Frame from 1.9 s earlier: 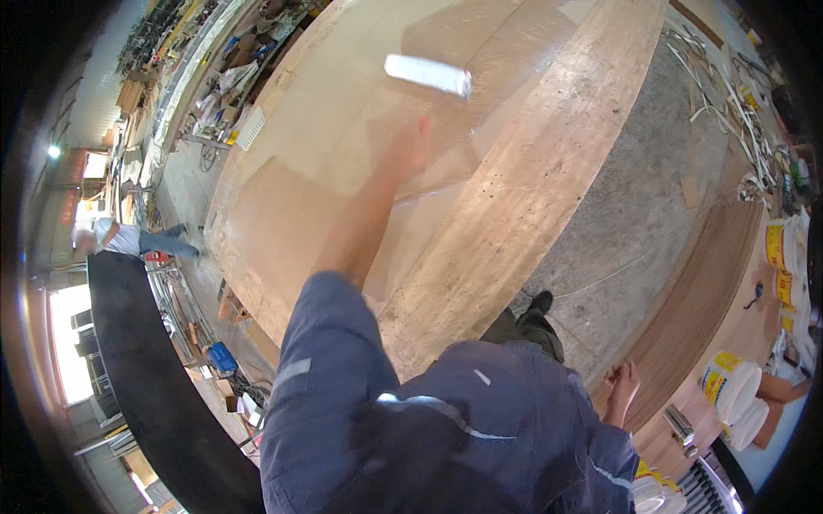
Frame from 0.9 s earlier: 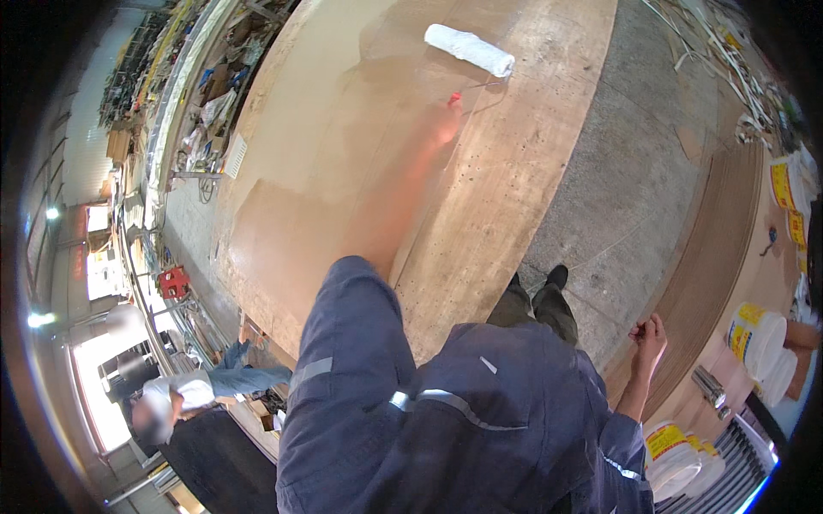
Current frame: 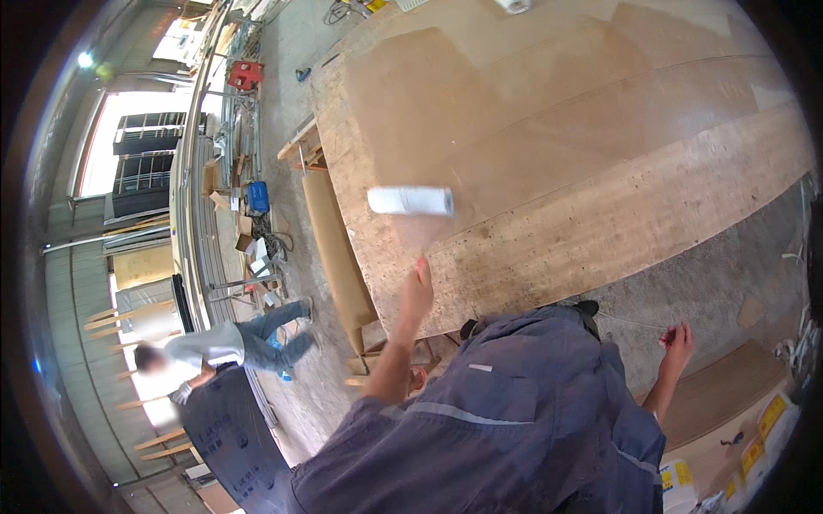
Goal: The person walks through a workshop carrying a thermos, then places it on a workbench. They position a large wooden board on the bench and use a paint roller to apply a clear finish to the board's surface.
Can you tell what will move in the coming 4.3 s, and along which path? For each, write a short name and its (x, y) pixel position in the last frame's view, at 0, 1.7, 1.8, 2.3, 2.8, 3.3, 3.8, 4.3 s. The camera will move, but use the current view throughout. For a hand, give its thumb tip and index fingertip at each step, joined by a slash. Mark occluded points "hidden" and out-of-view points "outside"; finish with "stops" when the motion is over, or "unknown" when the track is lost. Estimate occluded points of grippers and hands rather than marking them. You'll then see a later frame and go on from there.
white paint roller with red handle: (410, 200) (435, 205) (424, 218) (514, 126) (410, 229) (585, 132) (588, 114) (494, 117)
left hand: (423, 262)/(425, 279) (416, 273)/(409, 272) (402, 292)/(395, 294) (496, 208)/(485, 202) (389, 298)/(384, 300) (536, 187)/(522, 186) (544, 171)/(529, 165) (474, 163)/(449, 188)
right hand: (680, 327)/(682, 318) (671, 330)/(672, 323) (671, 325)/(673, 317) (677, 313)/(679, 304) (664, 335)/(666, 327) (680, 360)/(683, 352) (705, 361)/(704, 354) (736, 327)/(733, 321)

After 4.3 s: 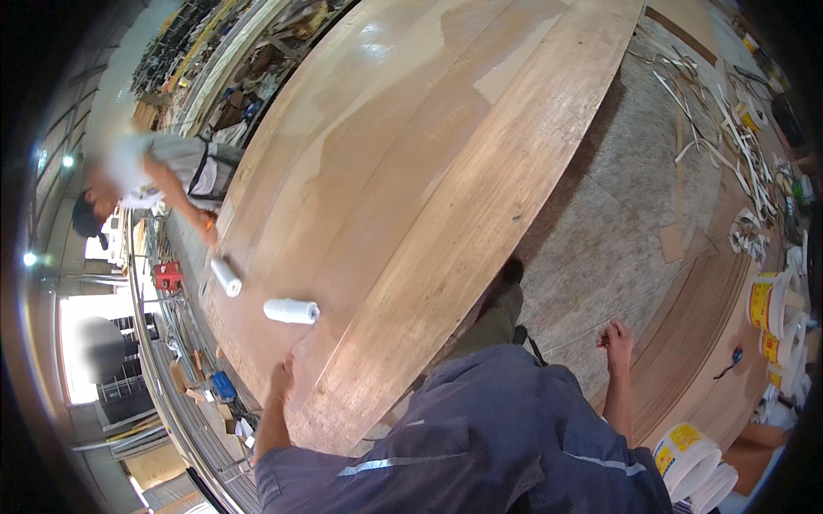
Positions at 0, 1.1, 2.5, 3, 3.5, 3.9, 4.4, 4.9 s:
white paint roller with red handle: (292, 311) (420, 119) (515, 21) outside outside outside outside outside
left hand: (288, 355)/(291, 370) (407, 172)/(394, 189) (514, 44)/(497, 61) (544, 5)/(524, 15) outside outside (542, 5)/(530, 19) outside
right hand: (611, 326)/(609, 319) (657, 274)/(652, 271) (698, 216)/(694, 221) (711, 149)/(709, 152) (722, 140)/(718, 143) (719, 118)/(717, 121) (710, 90)/(708, 92) (713, 97)/(714, 98)

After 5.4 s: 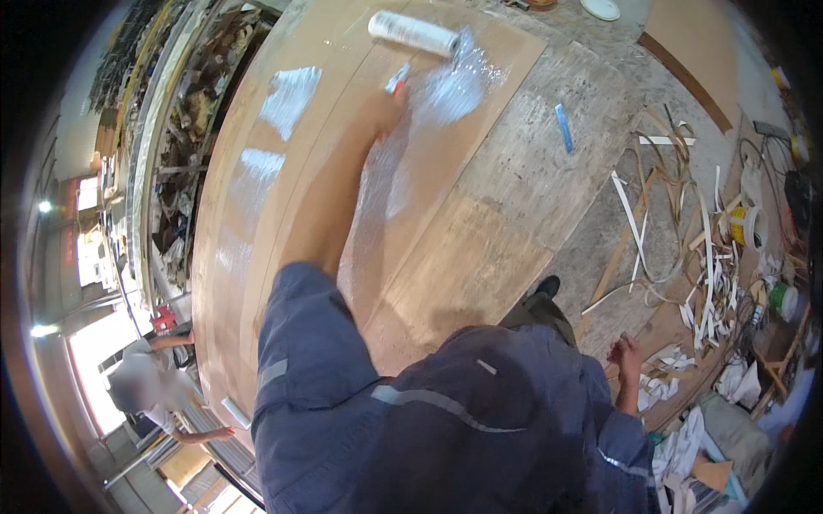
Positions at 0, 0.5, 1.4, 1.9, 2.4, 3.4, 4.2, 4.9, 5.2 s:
white paint roller with red handle: (414, 33) (331, 228) (355, 199) (405, 25) (334, 183) (488, 33) (458, 107) (388, 219) (419, 164)
left hand: (410, 85)/(390, 114) (326, 300)/(321, 307) (353, 280)/(346, 289) (402, 65)/(388, 100) (327, 258)/(320, 261) (479, 92)/(457, 116) (433, 179)/(411, 198) (384, 289)/(372, 293) (426, 244)/(411, 261)
right hand: (621, 339)/(618, 334) (624, 335)/(620, 329) (614, 350)/(610, 346) (624, 351)/(622, 345) (617, 353)/(612, 354) (615, 357)/(610, 354) (617, 340)/(614, 333) (647, 299)/(641, 294) (657, 227)/(649, 224)

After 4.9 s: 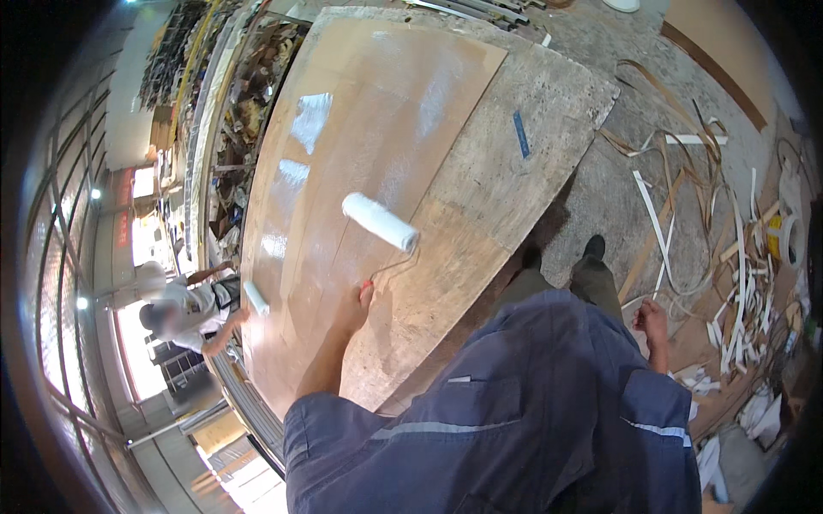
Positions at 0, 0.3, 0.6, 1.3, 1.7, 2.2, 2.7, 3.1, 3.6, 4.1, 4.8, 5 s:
white paint roller with red handle: (381, 222) (397, 177) (433, 105) (467, 70) (352, 36) (336, 41) (489, 76) (344, 44) (334, 74) (486, 74) (318, 36) (329, 31)
left hand: (373, 279)/(368, 283) (400, 244)/(394, 257) (461, 174)/(458, 191) (464, 189)/(456, 181) (461, 246)/(435, 244) stops
right hand: (644, 305)/(639, 300) (640, 227)/(633, 224) (561, 182)/(554, 176) (540, 85)/(540, 76) (398, 18)/(399, 17) (379, 24)/(384, 25) (560, 70)/(555, 63) (388, 23)/(393, 20) (381, 53)/(387, 52) (558, 68)/(558, 66) (348, 14)/(363, 14) (357, 16)/(374, 16)

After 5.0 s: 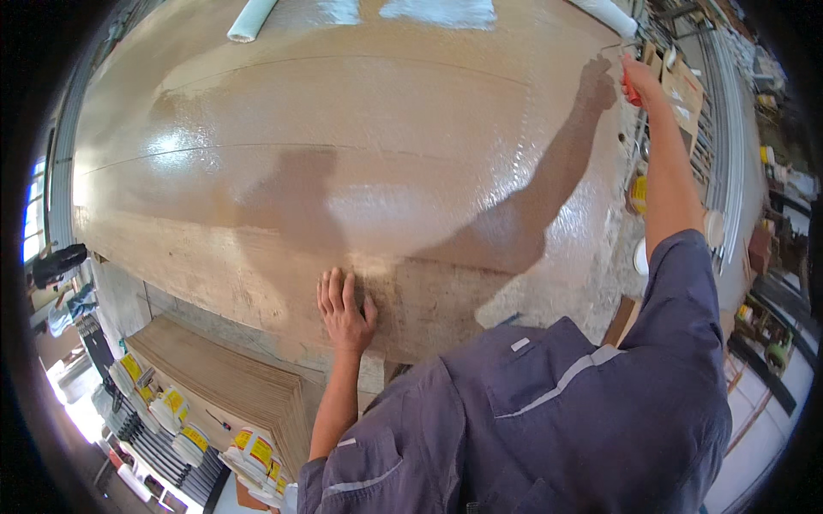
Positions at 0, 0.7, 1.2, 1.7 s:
white paint roller with red handle: (604, 13) (573, 250) (461, 75) (476, 179)
left hand: (364, 298)/(351, 273) (359, 307)/(346, 293) (344, 320)/(328, 313) (336, 319)/(323, 315)
right hand: (628, 56)/(626, 77) (611, 328)/(606, 320) (542, 139)/(541, 141) (563, 232)/(562, 225)

